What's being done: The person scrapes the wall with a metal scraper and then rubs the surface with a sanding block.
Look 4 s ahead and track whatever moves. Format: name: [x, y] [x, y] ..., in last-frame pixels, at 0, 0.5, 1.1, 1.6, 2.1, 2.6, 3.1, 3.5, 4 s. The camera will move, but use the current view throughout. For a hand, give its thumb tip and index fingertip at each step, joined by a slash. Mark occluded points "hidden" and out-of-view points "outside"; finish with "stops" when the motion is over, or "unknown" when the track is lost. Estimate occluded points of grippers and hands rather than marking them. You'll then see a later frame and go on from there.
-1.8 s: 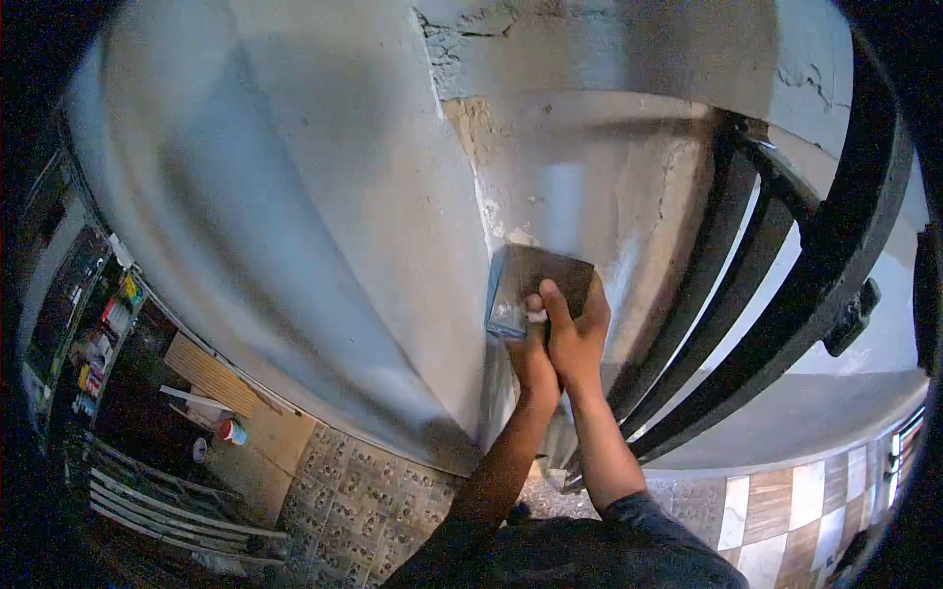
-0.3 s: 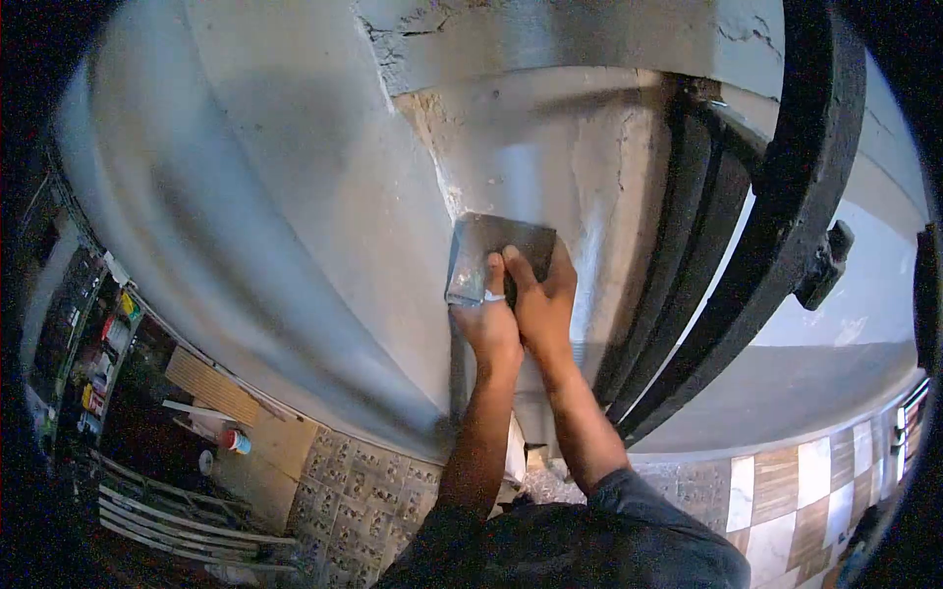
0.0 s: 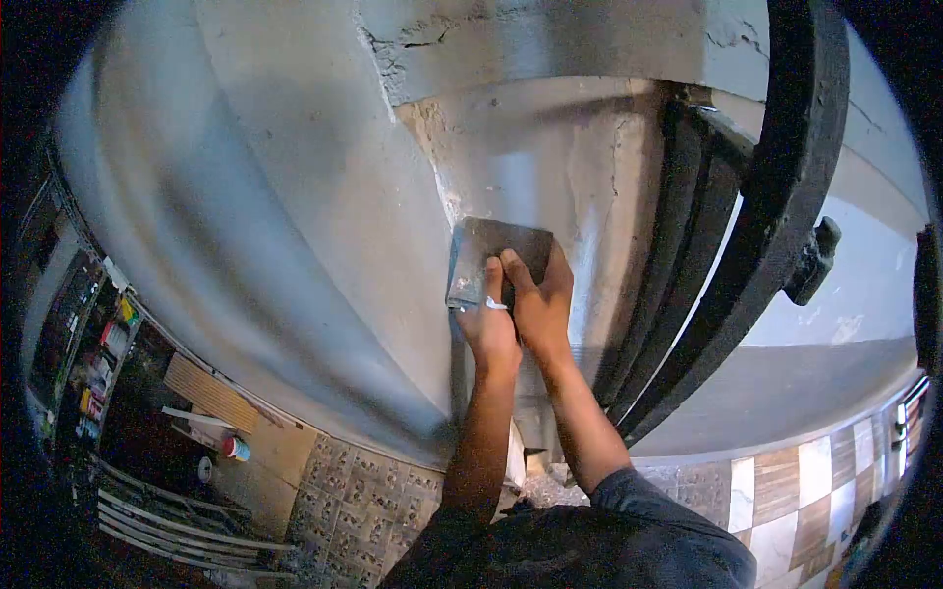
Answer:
left hand: [496, 262]/[484, 252] [498, 274]/[495, 265] [498, 266]/[489, 255] [500, 263]/[491, 251] [507, 273]/[493, 263] [512, 271]/[495, 257] [509, 270]/[494, 262] [501, 258]/[487, 249] [514, 268]/[496, 256]
right hand: [513, 256]/[519, 244] [518, 265]/[525, 257] [516, 260]/[525, 249] [519, 256]/[527, 247] [523, 264]/[530, 255] [528, 266]/[535, 257] [527, 266]/[532, 257] [519, 253]/[527, 243] [529, 264]/[536, 254]

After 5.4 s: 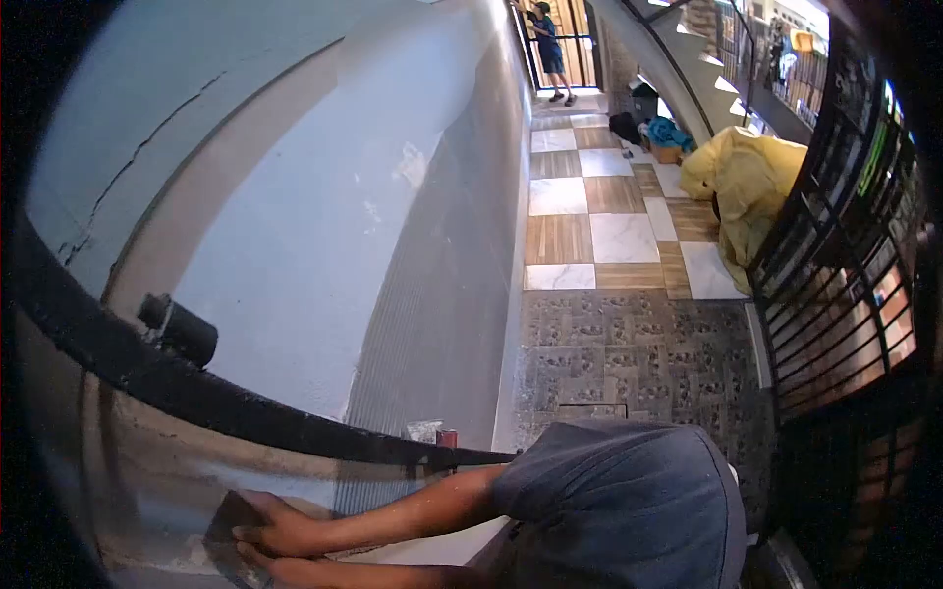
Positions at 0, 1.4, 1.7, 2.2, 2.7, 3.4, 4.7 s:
flat metal scraper blade: [236, 537] [231, 537] [231, 537] [221, 541] [232, 536] [218, 545] [274, 524]
right hand: [237, 528]/[221, 494] [226, 527]/[221, 514] [225, 526]/[221, 514] [214, 528]/[214, 516] [218, 522]/[217, 512] [204, 532]/[203, 518] [284, 524]/[263, 504]

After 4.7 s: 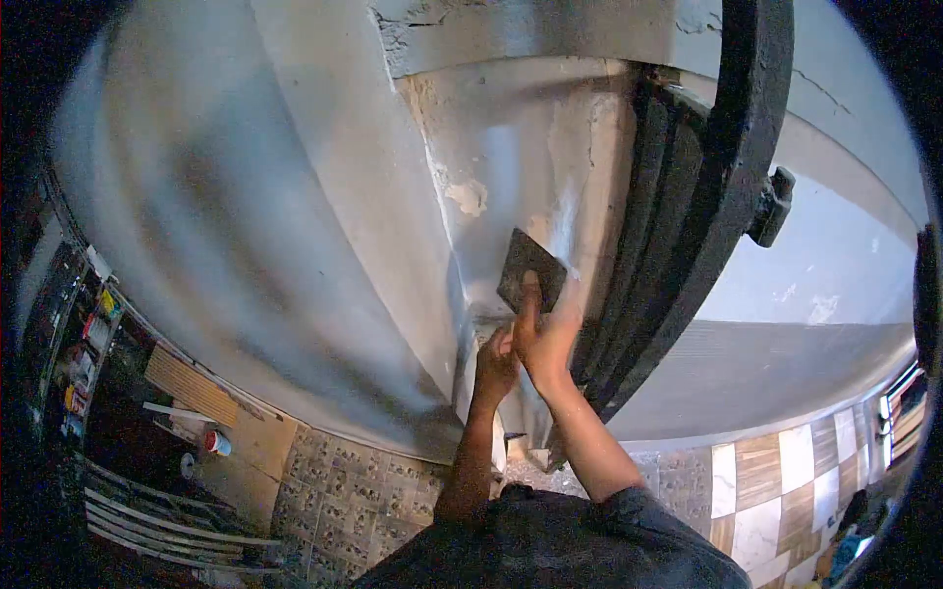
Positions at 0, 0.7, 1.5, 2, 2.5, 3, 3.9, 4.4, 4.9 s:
flat metal scraper blade: [530, 272] [505, 256] [503, 253] [504, 250] [508, 253] [498, 240] [504, 232] [508, 246] [501, 242]
left hand: [526, 344]/[521, 328] [496, 253]/[492, 247] [499, 252]/[492, 250] [496, 243]/[484, 240] [494, 239]/[484, 230] [499, 235]/[479, 224] [493, 228]/[486, 224] [503, 242]/[491, 237] [495, 238]/[488, 236]
right hand: [536, 283]/[548, 260] [520, 253]/[534, 236] [516, 248]/[529, 237] [514, 239]/[523, 229] [515, 241]/[525, 232] [513, 239]/[521, 227] [513, 227]/[522, 219] [522, 245]/[531, 233] [515, 236]/[522, 229]

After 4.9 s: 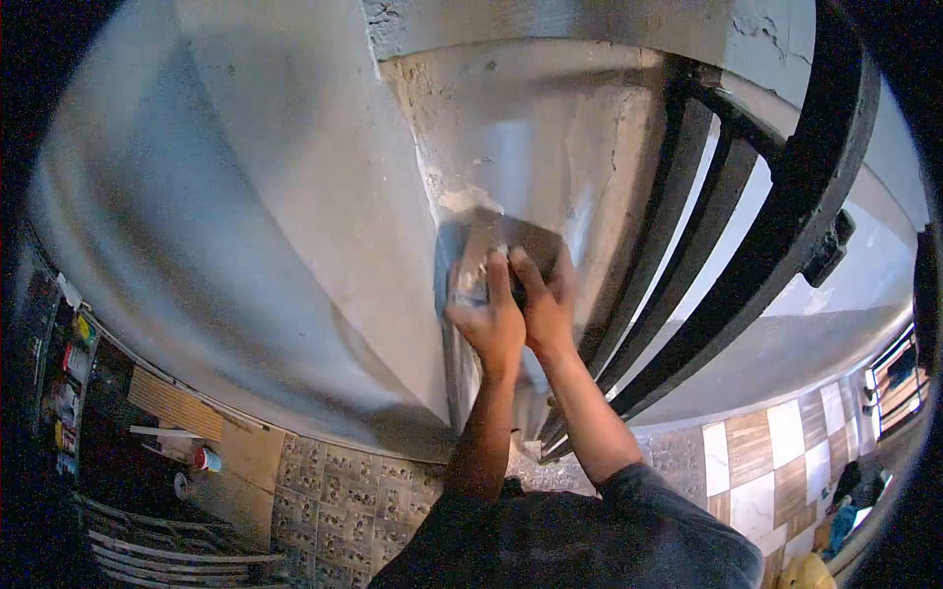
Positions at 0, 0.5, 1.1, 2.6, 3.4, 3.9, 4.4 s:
flat metal scraper blade: [505, 259] [510, 267] [509, 251] [509, 261] [510, 248] [496, 238] [500, 368]
left hand: [500, 257]/[489, 252] [505, 263]/[488, 258] [503, 252]/[494, 249] [500, 264]/[488, 262] [503, 251]/[492, 246] [491, 237]/[476, 229] [529, 395]/[511, 354]
right hand: [521, 253]/[527, 242] [524, 264]/[528, 252] [525, 252]/[529, 238] [522, 263]/[525, 254] [527, 252]/[528, 246] [510, 224]/[515, 230] [520, 378]/[514, 375]

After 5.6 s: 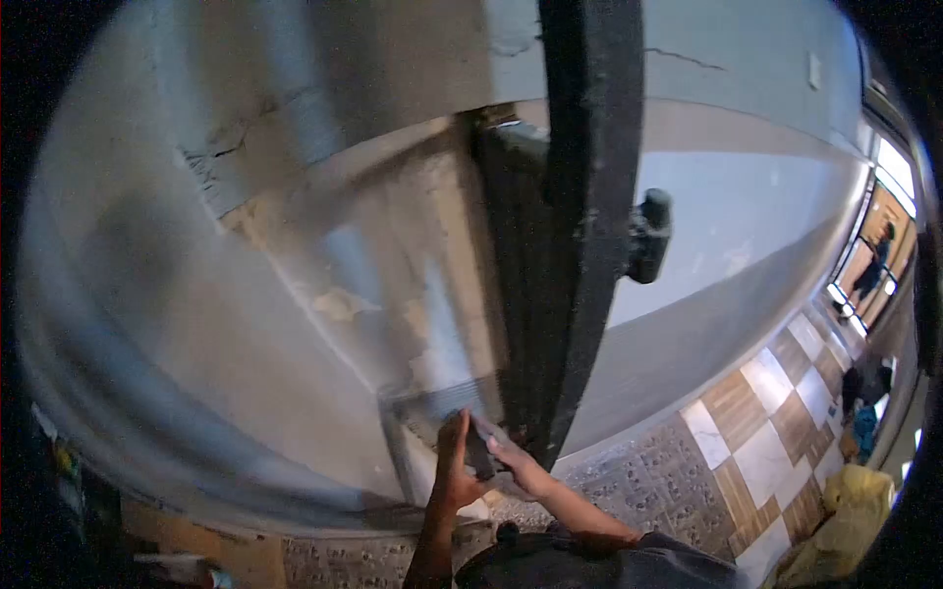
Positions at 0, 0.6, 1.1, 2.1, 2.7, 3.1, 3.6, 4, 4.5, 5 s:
flat metal scraper blade: [479, 448] [471, 414] [479, 422] [489, 466] [470, 478] [452, 440] [415, 356] [406, 352] [433, 363] [438, 355]
left hand: [511, 476]/[466, 411] [489, 458]/[433, 413] [486, 449]/[463, 422] [471, 484]/[474, 468] [471, 488]/[456, 476] [452, 449]/[444, 431] [413, 363]/[399, 345] [406, 358]/[387, 346] [426, 365]/[419, 357] [429, 360]/[431, 359]
right hand: [492, 441]/[478, 423] [476, 424]/[485, 373] [484, 423]/[506, 378] [504, 480]/[485, 442] [486, 474]/[478, 459] [463, 433]/[460, 420] [426, 348]/[424, 338] [415, 343]/[417, 334] [436, 353]/[439, 346] [449, 350]/[457, 343]

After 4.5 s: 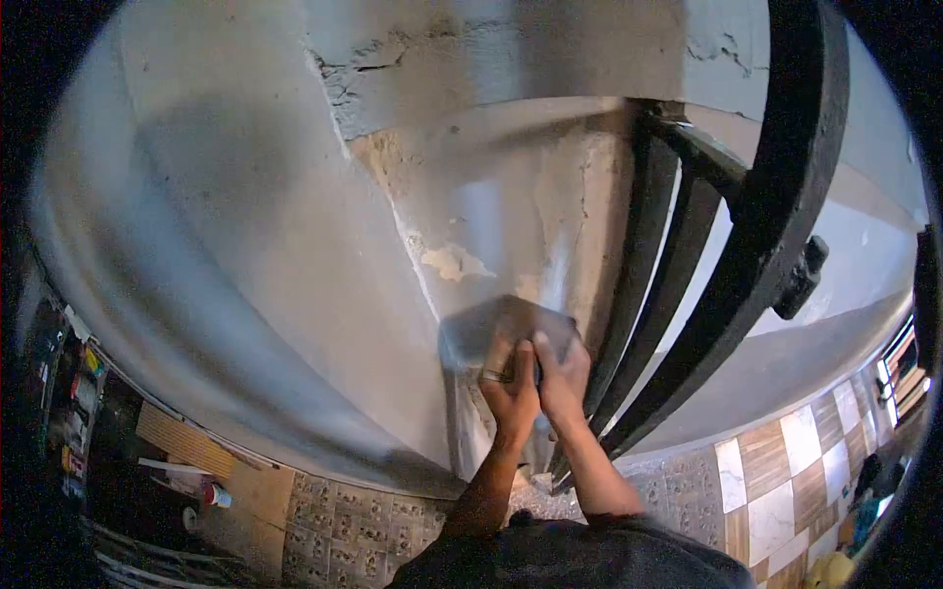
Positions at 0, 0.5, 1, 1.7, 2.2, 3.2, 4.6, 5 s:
flat metal scraper blade: [529, 340] [537, 334] [541, 334] [506, 315] [509, 336] [504, 343] [531, 325] [529, 329]
left hand: [523, 341]/[515, 331] [527, 337]/[526, 336] [533, 337]/[528, 334] [496, 318]/[491, 307] [507, 340]/[492, 330] [508, 348]/[492, 338] [525, 325]/[514, 318] [522, 330]/[508, 322]
right hand: [535, 331]/[537, 324] [551, 331]/[557, 325] [554, 331]/[560, 324] [520, 315]/[522, 299] [517, 334]/[519, 325] [519, 341]/[519, 332] [548, 320]/[549, 310] [547, 328]/[554, 317]

